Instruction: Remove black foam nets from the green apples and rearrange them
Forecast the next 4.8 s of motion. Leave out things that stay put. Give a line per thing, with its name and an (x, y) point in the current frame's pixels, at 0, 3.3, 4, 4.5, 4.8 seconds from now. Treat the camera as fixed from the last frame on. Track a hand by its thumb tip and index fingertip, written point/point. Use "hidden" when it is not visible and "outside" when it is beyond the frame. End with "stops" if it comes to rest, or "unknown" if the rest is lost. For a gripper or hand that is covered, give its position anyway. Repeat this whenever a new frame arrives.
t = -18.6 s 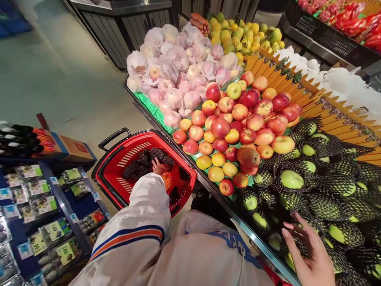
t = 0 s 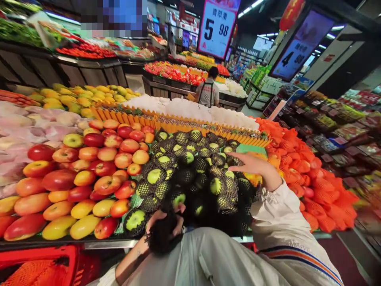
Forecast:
right hand: (227, 171)/(223, 155) (216, 184)/(212, 170) (175, 152)/(181, 139) (216, 166)/(215, 151) (224, 191)/(231, 179)

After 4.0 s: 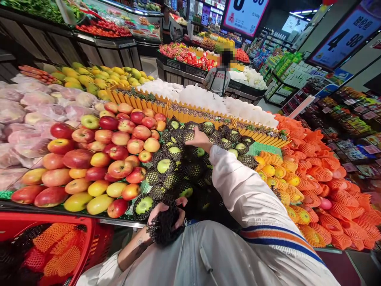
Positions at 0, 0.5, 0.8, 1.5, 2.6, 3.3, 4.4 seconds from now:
bunch of black foam nets: (166, 223) (170, 223) (175, 223) (171, 226) (174, 230) (167, 234) (178, 229)
green apple in black net: hidden hidden hidden (239, 154) (249, 165) stops
left hand: (168, 208)/(182, 206) (172, 207)/(187, 207) (179, 207)/(192, 209) (172, 210)/(187, 210) (177, 213)/(191, 215) (169, 217)/(184, 216) (180, 212)/(192, 214)
right hand: (186, 143)/(193, 129) (229, 163)/(229, 147) (233, 188)/(242, 177) (233, 159)/(239, 154) (245, 189)/(256, 178) (184, 188)/(183, 167) unknown

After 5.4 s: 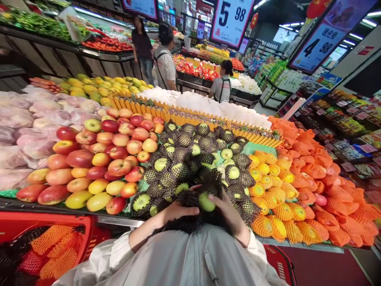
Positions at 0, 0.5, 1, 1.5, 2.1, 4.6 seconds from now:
bunch of black foam nets: (186, 213) (184, 211) (184, 211) (183, 203) (183, 214) hidden
green apple in black net: (208, 198) (187, 187) (189, 193) (199, 200) (208, 199) hidden
left hand: (198, 208)/(203, 190) (183, 190)/(194, 198) (182, 191)/(193, 191) (195, 202)/(199, 194) (197, 213)/(202, 209) (152, 179)/(142, 168)
right hand: (211, 197)/(212, 183) (205, 201)/(206, 204) (206, 208)/(202, 208) unknown

